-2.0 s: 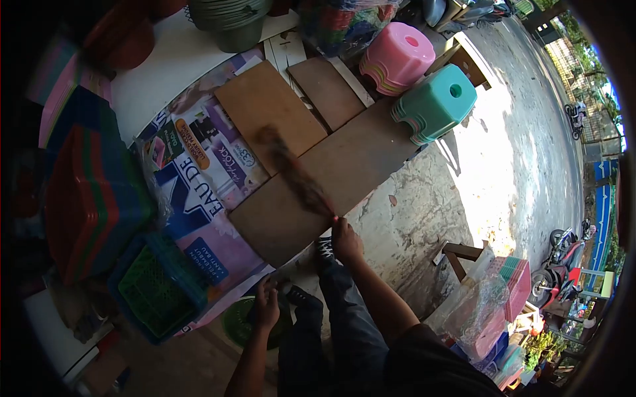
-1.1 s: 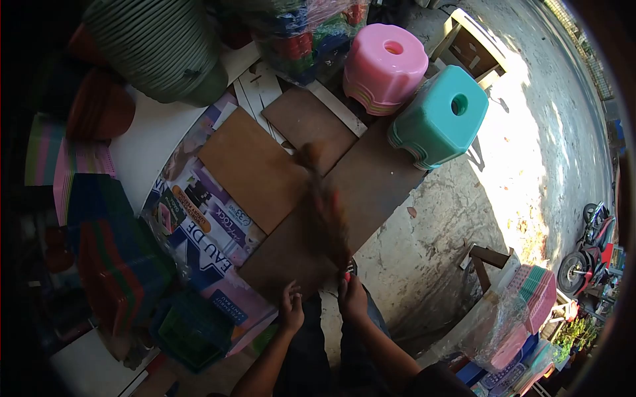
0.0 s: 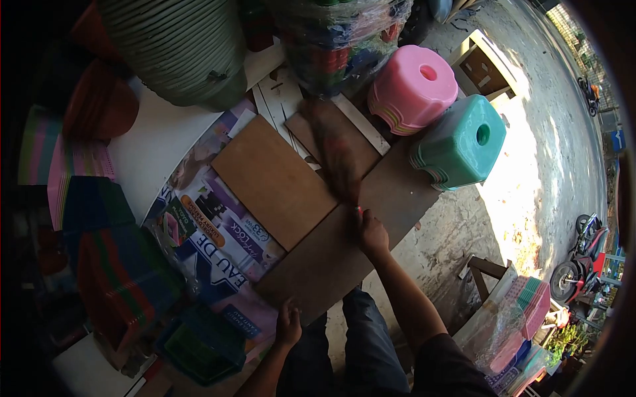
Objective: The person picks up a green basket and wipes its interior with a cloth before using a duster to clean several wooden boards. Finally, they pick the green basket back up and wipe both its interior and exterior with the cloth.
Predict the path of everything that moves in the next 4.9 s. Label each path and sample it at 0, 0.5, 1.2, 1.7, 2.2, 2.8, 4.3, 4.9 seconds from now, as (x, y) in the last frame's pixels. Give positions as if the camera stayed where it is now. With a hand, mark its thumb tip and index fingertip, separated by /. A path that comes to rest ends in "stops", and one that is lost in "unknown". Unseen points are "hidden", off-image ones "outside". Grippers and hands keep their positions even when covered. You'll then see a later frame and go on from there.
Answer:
feather duster: (337, 156) (368, 166) (256, 207) (244, 208) (211, 187) (193, 206) (244, 282) (391, 235)
left hand: (296, 310)/(294, 298) (303, 306)/(302, 296) (290, 306)/(288, 295) (274, 312)/(272, 301) (268, 307)/(264, 296) (259, 320)/(255, 310) (261, 317)/(259, 307) (315, 314)/(315, 303)
right hand: (363, 211)/(369, 217) (373, 228)/(378, 234) (314, 241)/(323, 239) (299, 220)/(309, 216) (259, 214)/(268, 209) (237, 226)/(249, 222) (299, 300)/(304, 293) (400, 294)/(404, 292)

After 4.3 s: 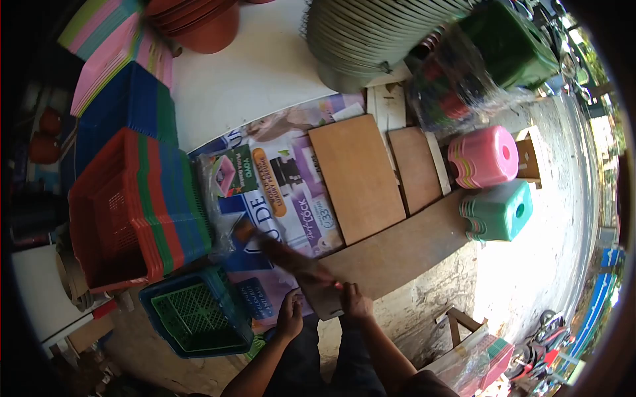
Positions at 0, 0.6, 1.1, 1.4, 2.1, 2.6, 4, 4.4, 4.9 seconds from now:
feather duster: (288, 260) (427, 261) (432, 285) (472, 307) (419, 314) (330, 306) outside outside outside
left hand: (300, 301)/(300, 291) (356, 310)/(357, 300) (385, 325)/(386, 316) (388, 326)/(391, 316) (331, 394)/(326, 385) outside outside outside outside
right hand: (343, 293)/(348, 288) (418, 312)/(420, 312) (422, 333)/(421, 333) (446, 337)/(442, 339) (434, 357)/(438, 351) (372, 333)/(374, 326) outside outside outside

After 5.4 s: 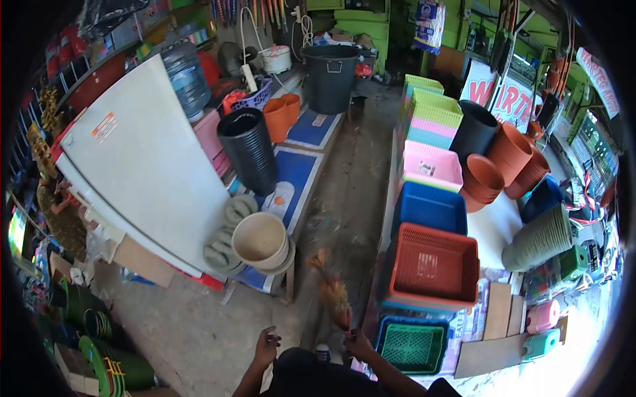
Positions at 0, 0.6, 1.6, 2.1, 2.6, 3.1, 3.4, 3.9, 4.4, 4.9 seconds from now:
feather duster: (333, 295) (350, 185) (383, 99) (410, 98) (445, 97) (462, 106) (474, 113) (503, 150) (508, 161) (508, 160)
left hand: (275, 338)/(274, 329) (311, 197)/(309, 192) (356, 89)/(355, 90) (371, 74)/(370, 76) (409, 72)/(409, 73) (456, 82)/(458, 84) (474, 94)/(476, 97) (491, 125)/(491, 128) (496, 140)/(496, 144) (495, 140)/(494, 144)
right hand: (345, 341)/(351, 332) (356, 211)/(359, 216) (378, 106)/(382, 110) (402, 99)/(405, 103) (436, 97)/(438, 100) (449, 99)/(448, 103) (460, 104)/(460, 108) (492, 141)/(491, 144) (499, 154)/(499, 157) (499, 153)/(499, 156)

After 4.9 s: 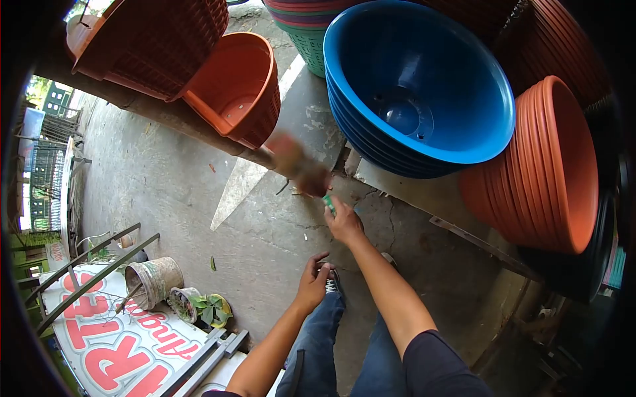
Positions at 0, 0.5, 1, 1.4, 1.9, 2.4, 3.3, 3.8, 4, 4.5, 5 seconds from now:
feather duster: (300, 168) (310, 192) (385, 364) (493, 389) (528, 388) hidden hidden hidden hidden hidden hidden
left hand: (328, 265)/(327, 254) (328, 284)/(328, 273) (327, 325)/(330, 308) (481, 377)/(467, 368) (519, 367)/(515, 355) (569, 334)/(567, 328) unknown
right hand: (328, 208)/(330, 199) (336, 234)/(341, 224) (395, 373)/(401, 364) (458, 392)/(460, 384) outside/(492, 392) (563, 365)/(562, 363) unknown

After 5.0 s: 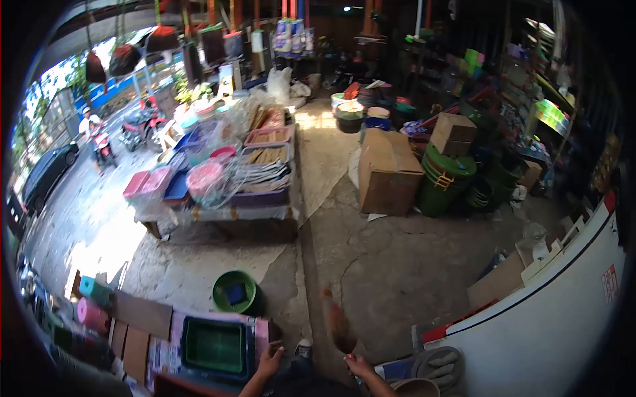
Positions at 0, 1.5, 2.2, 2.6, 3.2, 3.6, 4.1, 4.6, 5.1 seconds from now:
feather duster: (340, 325) (468, 150) (473, 147) (473, 144) hidden hidden hidden hidden hidden
left hand: (284, 349)/(283, 343) (434, 163)/(433, 164) (451, 149)/(448, 150) (432, 159)/(427, 162) (396, 211)/(391, 217) (353, 230)/(349, 236) (280, 239)/(277, 244) (196, 267)/(197, 273) (199, 268)/(205, 271)
right hand: (343, 357)/(347, 358) (463, 178)/(462, 181) (468, 169)/(471, 168) (449, 157)/(447, 156) (395, 173)/(395, 175) (344, 183)/(344, 186) (253, 190)/(256, 191) (194, 206)/(196, 207) (155, 235)/(158, 235)

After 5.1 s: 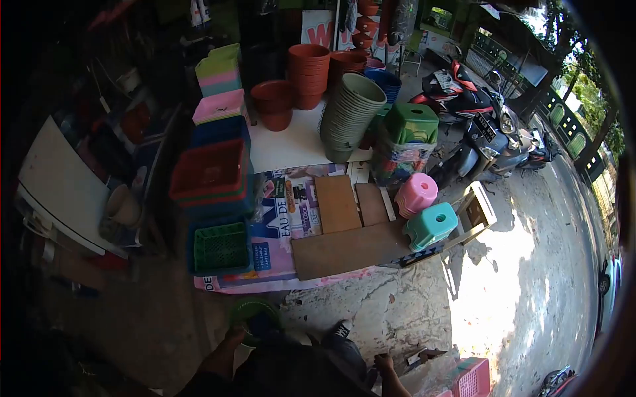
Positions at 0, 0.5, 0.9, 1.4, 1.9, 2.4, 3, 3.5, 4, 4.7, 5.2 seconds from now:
round green plastic basket: (255, 320) (255, 320) (255, 320) (255, 320) (252, 324) (256, 324) (254, 324) (239, 324) (265, 279) (384, 237) (389, 237)
blue cloth: (261, 325) (261, 325) (261, 325) (261, 325) (259, 328) (260, 304) (257, 305) (255, 306) (290, 285) (406, 239) (371, 241)
left hand: (246, 328)/(244, 328) (254, 345)/(252, 344) (262, 349)/(260, 349) (265, 348)/(259, 352) (261, 345)/(260, 351) (263, 346)/(261, 351) (259, 346)/(259, 352) (241, 352)/(233, 350) (241, 308)/(227, 289) (361, 252)/(353, 225) (367, 258)/(355, 233)
right hand: (373, 356)/(373, 359) (384, 285)/(385, 288) (283, 303)/(285, 301) (261, 319)/(257, 313) (260, 325)/(256, 319) (260, 302)/(257, 297) (260, 303)/(256, 298) (256, 303)/(252, 292) (294, 280)/(294, 279) (407, 240)/(403, 241) (371, 254)/(365, 237)

